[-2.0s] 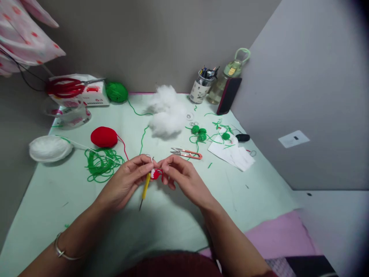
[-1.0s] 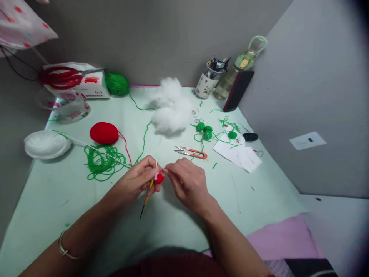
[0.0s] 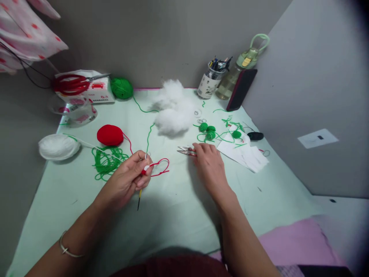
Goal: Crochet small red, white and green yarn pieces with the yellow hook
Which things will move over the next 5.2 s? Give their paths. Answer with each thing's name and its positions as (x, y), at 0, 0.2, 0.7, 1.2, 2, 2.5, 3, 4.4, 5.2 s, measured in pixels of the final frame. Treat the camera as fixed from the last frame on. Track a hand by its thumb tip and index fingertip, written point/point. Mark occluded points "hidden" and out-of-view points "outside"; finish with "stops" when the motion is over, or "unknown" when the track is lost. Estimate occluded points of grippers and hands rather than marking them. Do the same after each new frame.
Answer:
yellow crochet hook: (141, 192) (141, 192) (140, 186) (143, 185) (146, 190) (142, 180) (157, 167) (192, 157) (206, 168)
small red and white crochet piece: (145, 171) (143, 168) (141, 164) (142, 165) (144, 168) (148, 163) (167, 164) (167, 162) (173, 161)
red-handled thread snips: (190, 152) (188, 151) (159, 173) (159, 170) (159, 171) (185, 156) hidden (180, 171) hidden
left hand: (151, 159)/(145, 168) (152, 159)/(146, 165) (150, 158)/(142, 157) (149, 155)/(143, 159) (154, 160)/(146, 162) (152, 153)/(145, 158) (171, 162)/(164, 162) (168, 155)/(166, 143) (176, 159)/(163, 125)
right hand: (192, 154)/(189, 147) (194, 154)/(190, 156) (162, 173)/(158, 179) (160, 167)/(156, 179) (160, 168)/(158, 182) (174, 162)/(180, 154) (173, 165)/(173, 173) (207, 155)/(191, 157) (178, 159)/(176, 160)

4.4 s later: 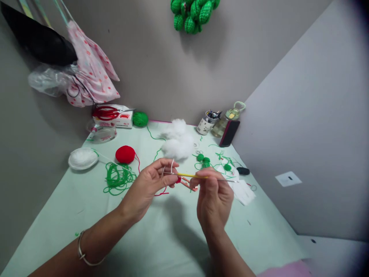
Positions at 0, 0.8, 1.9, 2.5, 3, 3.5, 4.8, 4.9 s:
yellow crochet hook: (195, 176) (202, 186) (196, 183) (202, 182) (210, 174) (219, 191) (205, 181) (211, 178)
left hand: (180, 174)/(177, 165) (183, 178)/(174, 153) (178, 172)/(176, 159) (179, 175)/(173, 155) (181, 179)/(177, 159) (180, 179)/(177, 159) (181, 177)/(182, 165) (182, 178)/(183, 165)
right hand: (204, 176)/(194, 176) (184, 179)/(183, 179) (181, 177)/(181, 174) (188, 177)/(185, 173) (201, 172)/(194, 176) (199, 186)/(190, 185) (192, 177)/(185, 177) (194, 176)/(187, 176)

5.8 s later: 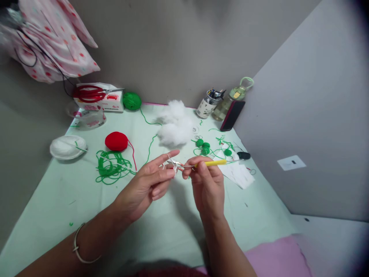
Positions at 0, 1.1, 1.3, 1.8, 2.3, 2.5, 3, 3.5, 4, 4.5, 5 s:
yellow crochet hook: (213, 163) (211, 199) (209, 192) (205, 189) (214, 163) (220, 173) (222, 171) (221, 170) (220, 170) (208, 176) (208, 174)
small red and white crochet piece: (174, 168) (174, 170) (177, 172) (174, 170) (177, 170) (175, 170) (174, 169) (172, 167) (175, 171) (180, 173) (175, 170)
right hand: (201, 161)/(193, 164) (187, 181)/(176, 177) (191, 175)/(181, 171) (186, 173)/(180, 167) (200, 162)/(191, 165) (199, 169)/(189, 169) (198, 169)/(188, 168) (197, 167)/(189, 167) (198, 169)/(188, 169) (191, 169)/(183, 170) (193, 168)/(185, 167)

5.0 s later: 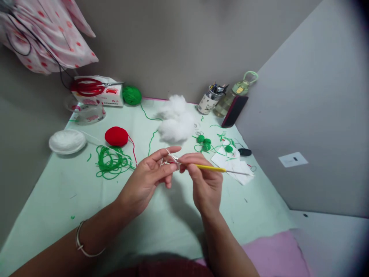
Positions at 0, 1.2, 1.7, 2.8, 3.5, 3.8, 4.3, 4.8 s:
yellow crochet hook: (210, 168) (191, 191) (217, 159) (220, 173) (212, 167) (219, 166) (223, 165) (221, 168)
small red and white crochet piece: (176, 165) (174, 166) (179, 165) (173, 161) (183, 169) (179, 168) stops
left hand: (179, 162)/(180, 148) (180, 162)/(182, 150) (181, 162)/(183, 151) (176, 161)/(180, 151) (185, 167)/(185, 156) (180, 163)/(181, 158) (180, 163)/(178, 162) (182, 165)/(179, 165)
right hand: (194, 162)/(186, 161) (184, 169)/(177, 164) (200, 159)/(191, 160) (194, 165)/(188, 161) (192, 163)/(185, 162) (199, 160)/(191, 159) (203, 161)/(196, 161) (199, 162)/(192, 163)

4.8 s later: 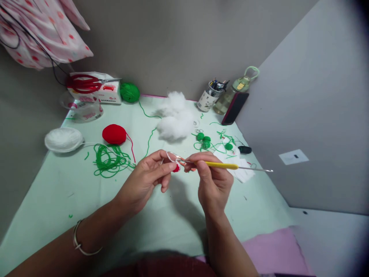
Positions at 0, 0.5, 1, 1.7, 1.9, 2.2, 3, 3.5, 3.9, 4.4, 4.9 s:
yellow crochet hook: (221, 165) (217, 159) (202, 197) (210, 183) (209, 166) (217, 156) (213, 171) (211, 165) (213, 180) (217, 161) (219, 164)
left hand: (180, 163)/(177, 163) (180, 164)/(179, 144) (180, 163)/(175, 144) (177, 160)/(180, 151) (178, 162)/(179, 148) (178, 161)/(179, 149) (180, 162)/(179, 145) (177, 161)/(179, 148) (178, 161)/(177, 147) (179, 163)/(183, 156) (180, 162)/(181, 161)
right hand: (198, 160)/(190, 161) (200, 157)/(191, 159) (182, 175)/(172, 170) (189, 167)/(182, 162) (194, 160)/(186, 160) (203, 156)/(193, 158) (187, 166)/(179, 162) (193, 159)/(185, 159) (190, 170)/(179, 166) (200, 158)/(190, 158) (199, 159)/(189, 159)

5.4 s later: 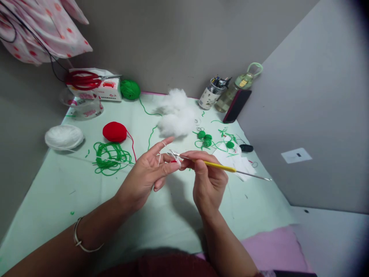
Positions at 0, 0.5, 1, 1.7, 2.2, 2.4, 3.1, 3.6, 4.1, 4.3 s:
yellow crochet hook: (219, 166) (227, 166) (224, 165) (223, 176) (228, 166) (228, 168) (225, 168) (220, 172) (212, 170) (215, 168)
small red and white crochet piece: (176, 162) (175, 163) (175, 164) (178, 163) (176, 163) (176, 164) (177, 164) (178, 162) (179, 164) (182, 168)
left hand: (183, 161)/(176, 139) (178, 158)/(176, 159) (179, 158)/(175, 160) (181, 162)/(178, 154) (182, 161)/(175, 158) (181, 162)/(173, 160) (181, 162)/(174, 162) (182, 163)/(177, 152) (183, 167)/(176, 139) (187, 169)/(184, 152)
right hand: (198, 159)/(188, 157) (207, 158)/(197, 156) (203, 160)/(193, 159) (199, 166)/(189, 163) (208, 159)/(197, 159) (207, 162)/(196, 161) (204, 162)/(193, 161) (197, 164)/(188, 163) (190, 162)/(183, 162) (194, 159)/(187, 158)

